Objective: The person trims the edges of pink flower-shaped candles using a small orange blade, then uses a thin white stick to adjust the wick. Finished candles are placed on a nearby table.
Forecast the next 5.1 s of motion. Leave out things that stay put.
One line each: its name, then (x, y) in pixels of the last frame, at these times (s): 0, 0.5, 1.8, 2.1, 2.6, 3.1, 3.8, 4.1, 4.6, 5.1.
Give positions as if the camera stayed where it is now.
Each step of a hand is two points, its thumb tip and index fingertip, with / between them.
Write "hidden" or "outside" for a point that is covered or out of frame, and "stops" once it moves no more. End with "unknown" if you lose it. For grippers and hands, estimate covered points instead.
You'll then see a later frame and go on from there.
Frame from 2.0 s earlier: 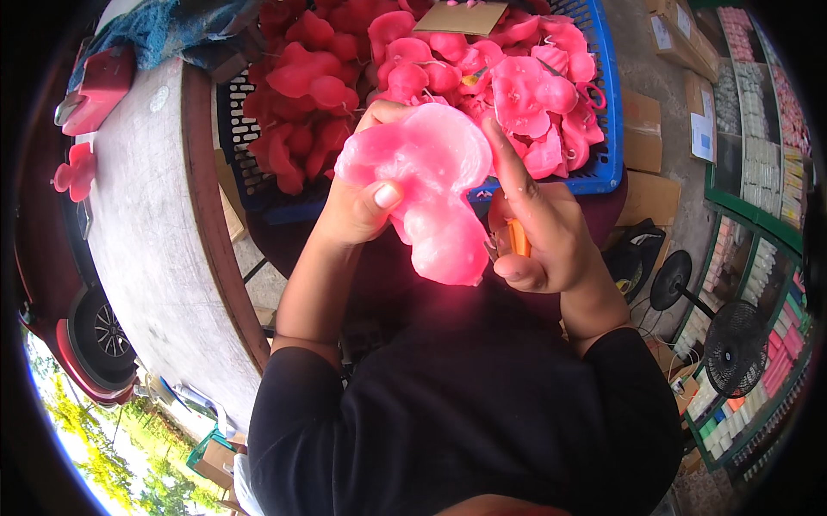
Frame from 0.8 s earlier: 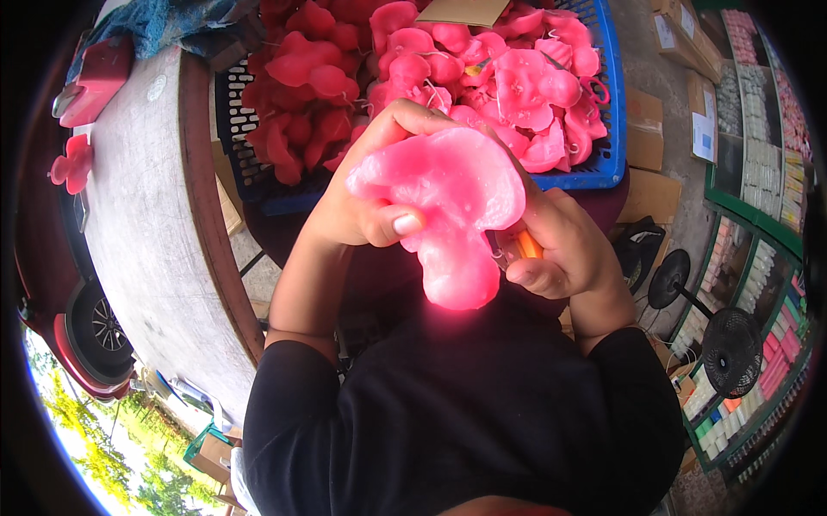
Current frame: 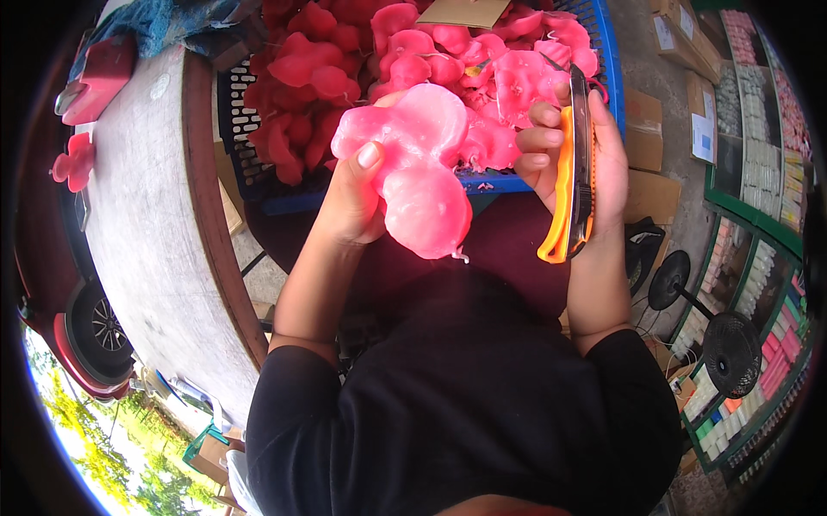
pink molded candle: (413, 165) (414, 167) (418, 202) (416, 198) (419, 206) (420, 220) (419, 215) (417, 218) (424, 231) (427, 232)
orange utility knife: (572, 174) (516, 229) (515, 267) (515, 268) (516, 274) (521, 278) (518, 283) (515, 282) (524, 285) (519, 287)
left hand: (363, 129)/(406, 100) (370, 150)/(408, 96) (376, 212)/(410, 115) (376, 208)/(409, 115) (375, 231)/(404, 122) (372, 245)/(409, 132) (374, 239)/(405, 126) (373, 246)/(402, 127) (369, 273)/(423, 145) (385, 273)/(428, 145)
right hand: (591, 96)/(541, 80) (502, 272)/(468, 156) (495, 286)/(454, 220) (498, 298)/(456, 218) (492, 300)/(456, 232) (504, 322)/(476, 230) (490, 313)/(471, 243) (491, 313)/(470, 246) (499, 315)/(469, 259) (497, 318)/(473, 258)

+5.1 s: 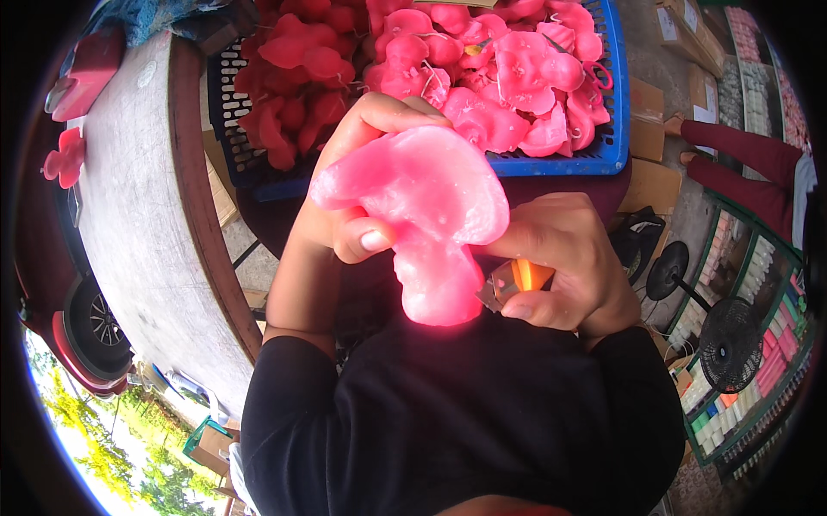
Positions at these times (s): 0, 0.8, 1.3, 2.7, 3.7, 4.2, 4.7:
pink molded candle: (425, 217) (426, 231) (413, 180) (399, 120) (399, 128) (397, 131) (406, 112)
orange utility knife: (523, 276) (521, 277) (505, 219) (504, 182) (503, 189) (499, 180) (503, 172)
left hand: (379, 261)/(427, 124) (387, 285)/(432, 143) (370, 191)/(410, 96) (350, 104)/(389, 82) (354, 109)/(389, 84) (354, 116)/(382, 79) (359, 89)/(402, 78)
right hand: (499, 308)/(474, 244) (493, 309)/(473, 252) (481, 236)/(457, 193) (476, 194)/(454, 113) (477, 205)/(452, 118) (474, 184)/(450, 118) (467, 180)/(475, 91)

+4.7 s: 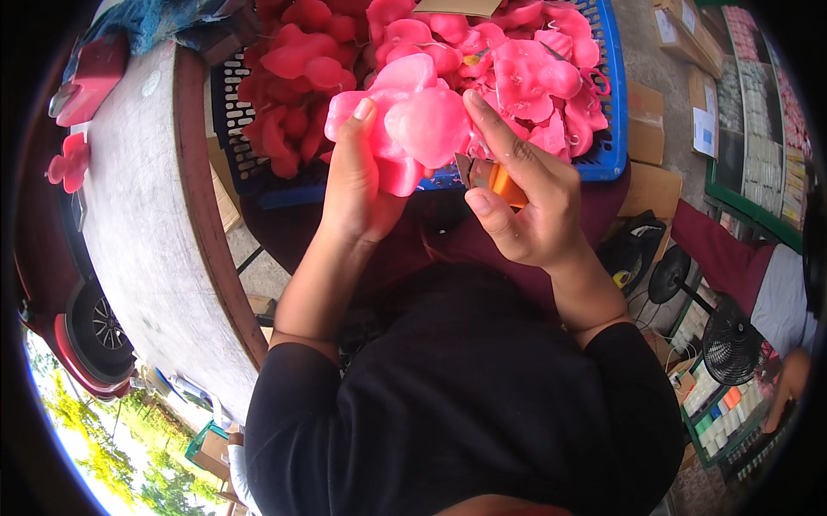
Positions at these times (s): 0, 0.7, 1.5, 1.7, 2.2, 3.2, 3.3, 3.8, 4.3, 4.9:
pink molded candle: (407, 123) (410, 126) (415, 126) (417, 127) (422, 129) (417, 128) (416, 128) (419, 125) (437, 127) (439, 147)
orange utility knife: (500, 182) (503, 170) (503, 154) (502, 157) (505, 154) (512, 160) (513, 159) (507, 167) (531, 136) (531, 150)
left hand: (361, 100)/(403, 88) (358, 106)/(407, 97) (371, 102)/(406, 102) (370, 102)/(412, 102) (371, 107)/(419, 105) (364, 103)/(411, 102) (363, 104)/(410, 102) (365, 105)/(410, 100) (397, 124)/(432, 105) (407, 163)/(397, 125)
right hand: (466, 189)/(473, 103) (480, 165)/(477, 102) (472, 158)/(491, 72) (465, 161)/(480, 78) (470, 145)/(478, 80) (484, 154)/(486, 86) (486, 151)/(487, 86) (474, 165)/(486, 84) (501, 129)/(521, 59) (502, 143)/(508, 74)

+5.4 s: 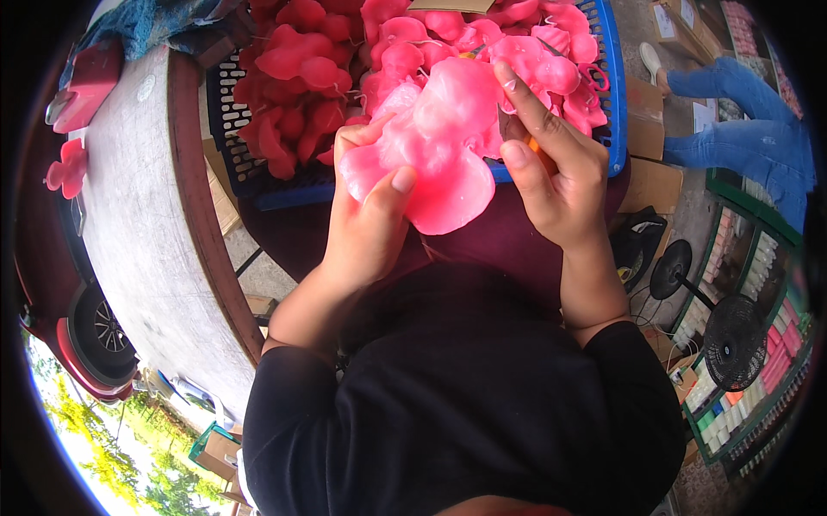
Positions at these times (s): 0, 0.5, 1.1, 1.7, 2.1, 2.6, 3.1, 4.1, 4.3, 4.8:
pink molded candle: (430, 147) (425, 151) (433, 141) (436, 149) (431, 147) (442, 148) (435, 106) (365, 100) (361, 103) (371, 71)
orange utility knife: (532, 144) (535, 151) (517, 146) (522, 149) (517, 148) (518, 139) (512, 113) (528, 132) (527, 116) (533, 108)
thin white paintbrush with yellow bristles: (477, 52) (477, 52) (477, 52) (477, 52) (477, 52) (477, 52) (477, 52) (477, 52) (477, 52) (466, 82)
left hand: (405, 167)/(383, 125) (401, 177)/(373, 124) (381, 135)/(433, 124) (398, 187)/(387, 133) (383, 168)/(414, 123) (392, 157)/(442, 136) (427, 145)/(400, 90) (325, 117)/(358, 98) (315, 116)/(347, 92) (303, 79)/(356, 58)
right hand: (503, 141)/(504, 70) (508, 146)/(505, 74) (482, 142)/(491, 76) (488, 140)/(493, 77) (482, 148)/(490, 74) (495, 135)/(502, 75) (489, 88)/(479, 68) (509, 50)/(490, 13) (491, 41)/(479, 18) (447, 84)/(434, 52)

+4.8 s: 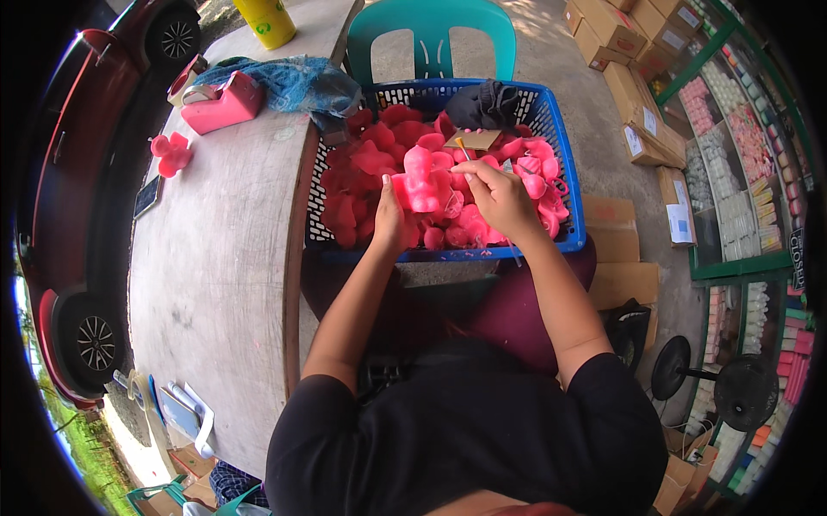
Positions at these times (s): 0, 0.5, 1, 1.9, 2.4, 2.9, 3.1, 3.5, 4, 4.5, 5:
pink molded candle: (421, 182) (438, 195) (440, 201) (438, 190) (444, 201) (436, 199) (437, 199) (439, 200) (437, 200) (441, 199) (454, 193)
thin white paintbrush with yellow bristles: (478, 177) (473, 256) (471, 230) (503, 218) (508, 221) (505, 222) (509, 216) (487, 239) (497, 237) (482, 245) (498, 236)
left hand: (382, 176)/(412, 173) (410, 197)/(423, 190) (417, 203)/(425, 194) (400, 191)/(426, 185) (409, 197)/(426, 192) (400, 195)/(420, 190) (401, 195)/(424, 191) (405, 198)/(423, 193) (401, 196)/(419, 191) (417, 202)/(421, 194) (457, 219)/(440, 187)
right hand: (469, 182)/(463, 165) (443, 214)/(451, 209) (443, 209)/(450, 208) (471, 208)/(462, 204) (481, 212)/(478, 213) (478, 207)/(473, 213) (482, 207)/(477, 217) (459, 223)/(460, 225) (469, 225)/(463, 226) (462, 222)/(459, 216) (469, 212)/(465, 209)

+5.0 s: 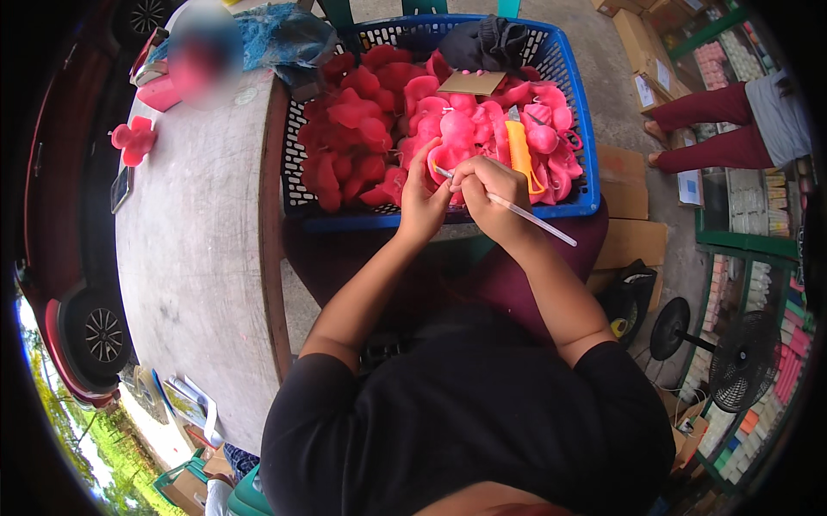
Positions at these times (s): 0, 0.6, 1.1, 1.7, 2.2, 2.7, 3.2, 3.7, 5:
pink molded candle: (450, 146) (449, 144) (443, 143) (446, 158) (445, 159) (447, 171) (445, 165) (453, 166) (433, 160)
thin white paintbrush with yellow bristles: (504, 204) (498, 205) (489, 211) (498, 200) (541, 179) (564, 163) (560, 190) (505, 219) (509, 199)
left hand: (454, 176)/(434, 139) (455, 172)/(435, 138) (421, 149)/(431, 138) (430, 153)/(429, 147) (438, 158)/(428, 147) (423, 154)/(425, 149) (416, 151)/(426, 150) (437, 159)/(430, 148) (388, 144)/(415, 143)
right hand: (469, 173)/(464, 170) (471, 165)/(469, 166) (459, 174)/(459, 177) (473, 166)/(473, 165) (514, 145)/(506, 143) (537, 142)/(524, 143) (527, 154)/(520, 148) (473, 187)/(472, 184) (479, 189)/(485, 190)

